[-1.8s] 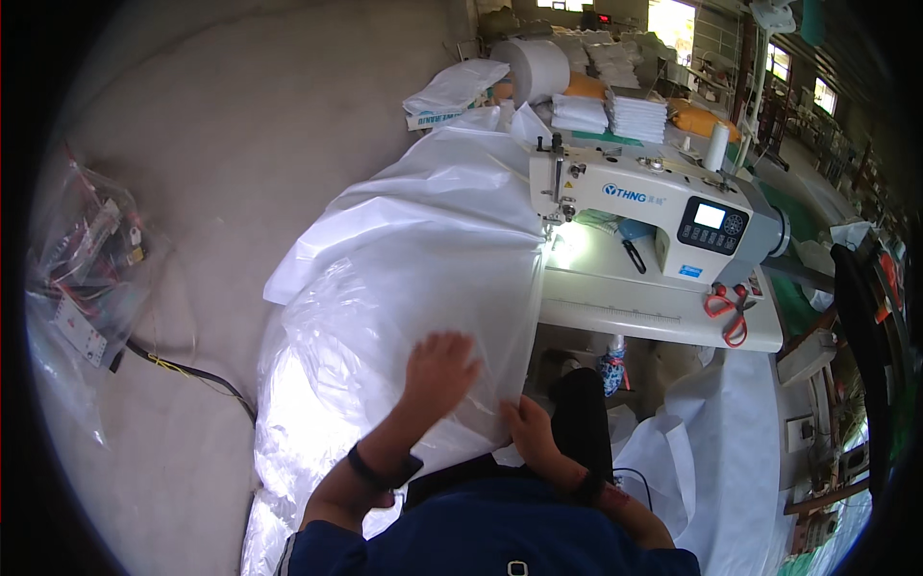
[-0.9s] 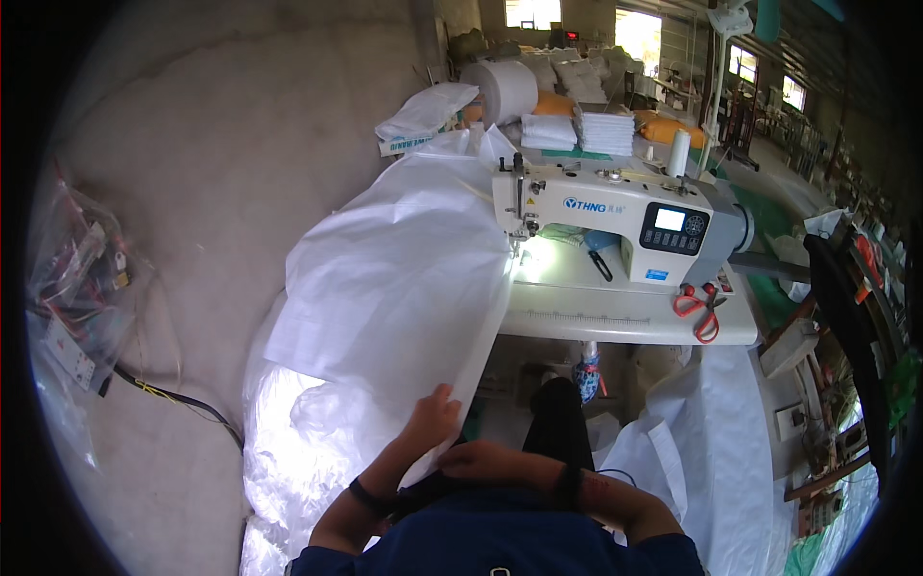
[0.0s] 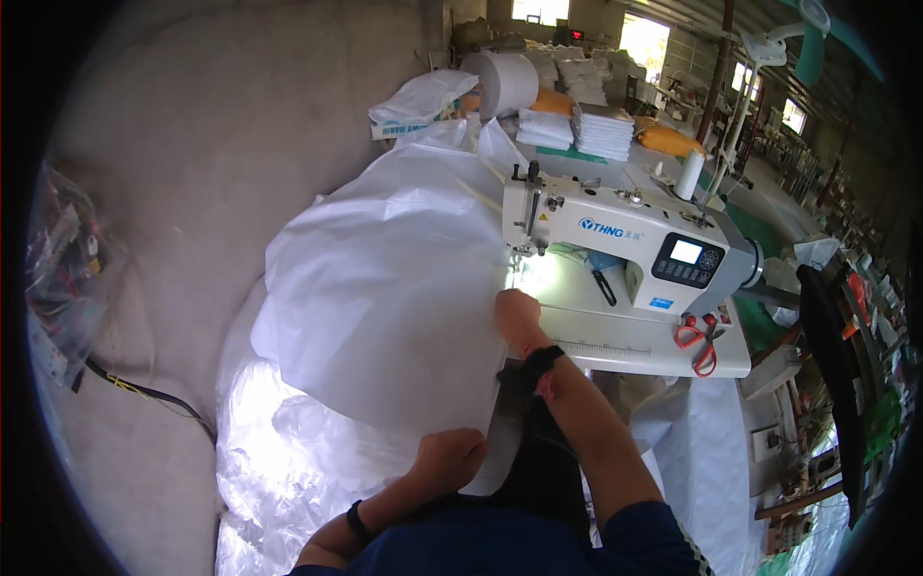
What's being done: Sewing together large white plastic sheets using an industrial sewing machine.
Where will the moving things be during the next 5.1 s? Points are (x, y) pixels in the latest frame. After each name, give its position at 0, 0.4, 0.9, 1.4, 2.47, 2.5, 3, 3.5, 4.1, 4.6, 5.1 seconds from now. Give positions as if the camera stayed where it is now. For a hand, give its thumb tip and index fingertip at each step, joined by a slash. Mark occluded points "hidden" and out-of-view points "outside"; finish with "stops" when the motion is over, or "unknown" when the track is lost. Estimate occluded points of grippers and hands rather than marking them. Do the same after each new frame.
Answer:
large white plastic sheet: (392, 295) (399, 297) (400, 294) (401, 291) (407, 276) (407, 276) (377, 283) (361, 306) (372, 304) (372, 277) (394, 281)
left hand: (484, 445)/(476, 453) (491, 416)/(483, 421) (502, 378)/(511, 375) (410, 328)/(401, 297) (390, 299)/(380, 256) (383, 301)/(374, 257) (240, 246)/(250, 233) (356, 501)/(358, 497) (415, 316)/(404, 291) (399, 287)/(400, 266) (438, 318)/(439, 299)
right hand: (503, 310)/(507, 310) (499, 354)/(514, 332) (507, 349)/(520, 326) (507, 334)/(514, 319) (516, 290)/(518, 289) (516, 290)/(519, 289) (523, 287)/(524, 279) (485, 345)/(475, 360) (468, 399)/(466, 405) (404, 420)/(395, 410) (478, 406)/(455, 400)

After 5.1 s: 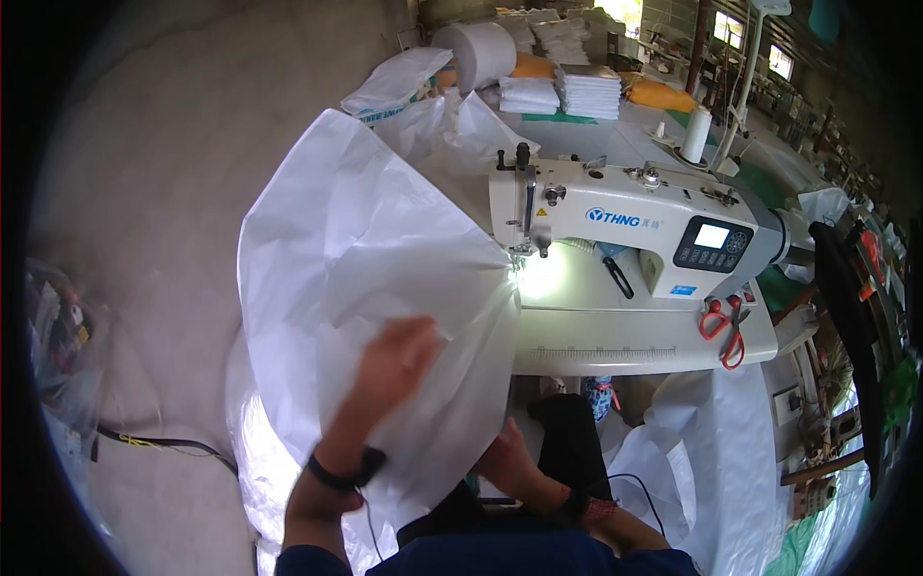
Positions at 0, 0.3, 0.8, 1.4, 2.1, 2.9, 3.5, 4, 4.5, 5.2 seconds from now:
large white plastic sheet: (375, 310) (373, 324) (376, 335) (367, 340) (376, 342) (391, 318) (389, 323) (384, 327) (384, 325) (376, 333)
left hand: (430, 348)/(429, 326) (450, 395)/(430, 366) (399, 387)/(398, 384) (410, 420)/(394, 402) (333, 386)/(334, 376) (386, 336)/(367, 314) (496, 435)/(492, 427) (354, 305)/(371, 277) (473, 427)/(458, 423) (503, 374)/(495, 373)
right hand: (489, 433)/(463, 429) (471, 463)/(465, 470) (473, 455)/(464, 461) (460, 347)/(449, 351) (467, 508)/(457, 511) (487, 417)/(479, 419) (506, 398)/(492, 404) (494, 410)/(482, 414) (488, 407)/(478, 412) (501, 410)/(496, 411)

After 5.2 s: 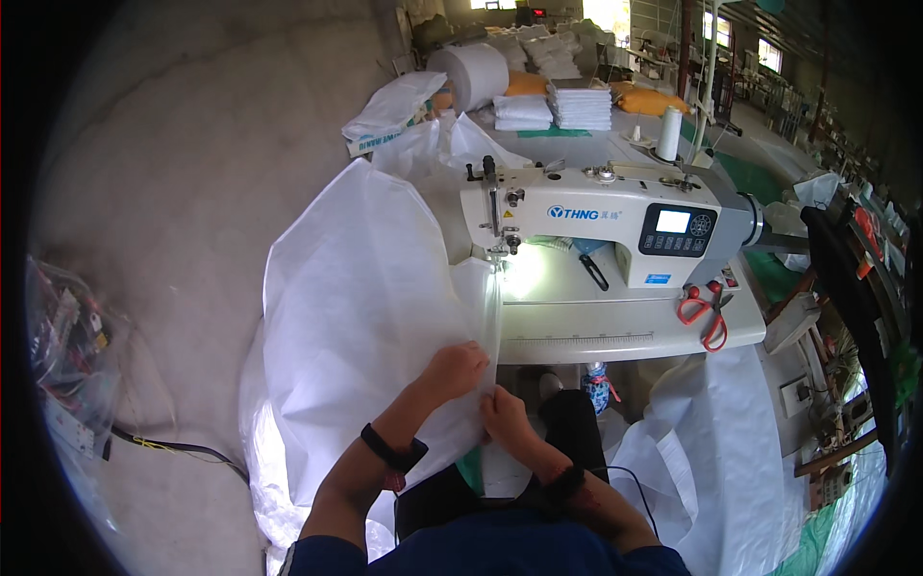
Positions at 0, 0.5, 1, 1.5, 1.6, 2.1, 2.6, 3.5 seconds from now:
large white plastic sheet: (372, 328) (370, 319) (366, 322) (363, 321) (363, 322) (372, 320) (375, 332) (380, 345)
left hand: (486, 363)/(479, 363) (504, 362)/(500, 363) (487, 292)/(496, 282) (492, 290)/(497, 286) (493, 294)/(499, 290) (480, 390)/(477, 377) (442, 466)/(443, 462) (451, 425)/(447, 415)
right hand: (486, 397)/(483, 398) (503, 290)/(513, 290) (507, 290)/(516, 280) (501, 304)/(507, 305) (501, 305)/(507, 307) (499, 365)/(491, 366) (412, 441)/(404, 433) (477, 436)/(473, 440)

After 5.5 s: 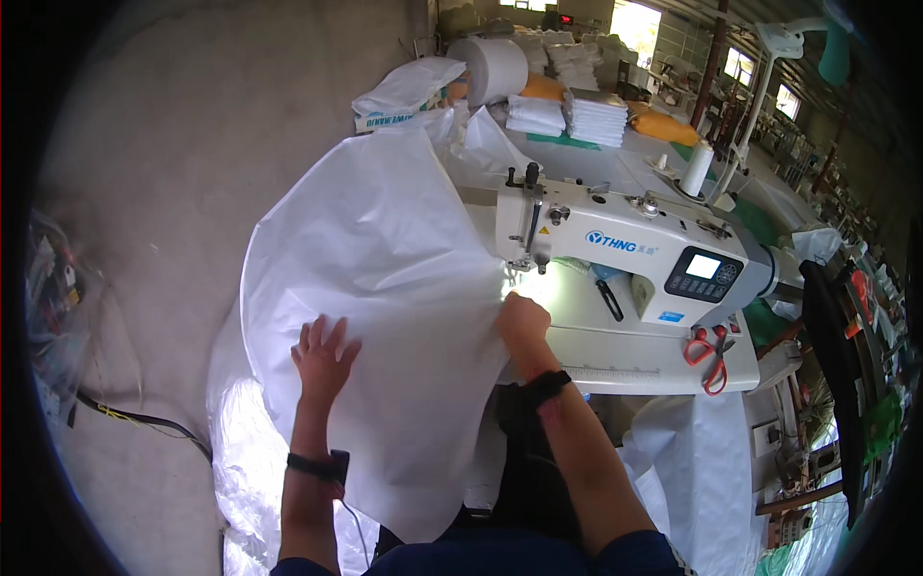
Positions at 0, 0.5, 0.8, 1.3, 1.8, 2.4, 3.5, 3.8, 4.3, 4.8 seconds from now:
large white plastic sheet: (382, 317) (390, 310) (383, 332) (375, 365) (361, 379) (371, 379) (368, 390) (375, 376) (366, 394) (364, 375)
left hand: (355, 345)/(341, 321) (366, 280)/(358, 264) (360, 292)/(353, 276) (314, 429)/(313, 410) (291, 413)/(283, 406) (369, 457)/(357, 428) (349, 439)/(354, 430) (420, 503)/(411, 501) (404, 518)/(405, 513) (423, 518)/(424, 514)
right hand: (509, 307)/(513, 308) (393, 444)/(388, 431) (432, 515)/(418, 511) (468, 497)/(480, 507) (445, 341)/(444, 347) (427, 556)/(409, 547) (427, 527)/(421, 526) (410, 536)/(405, 532) (388, 526)/(380, 518) (440, 491)/(439, 493)

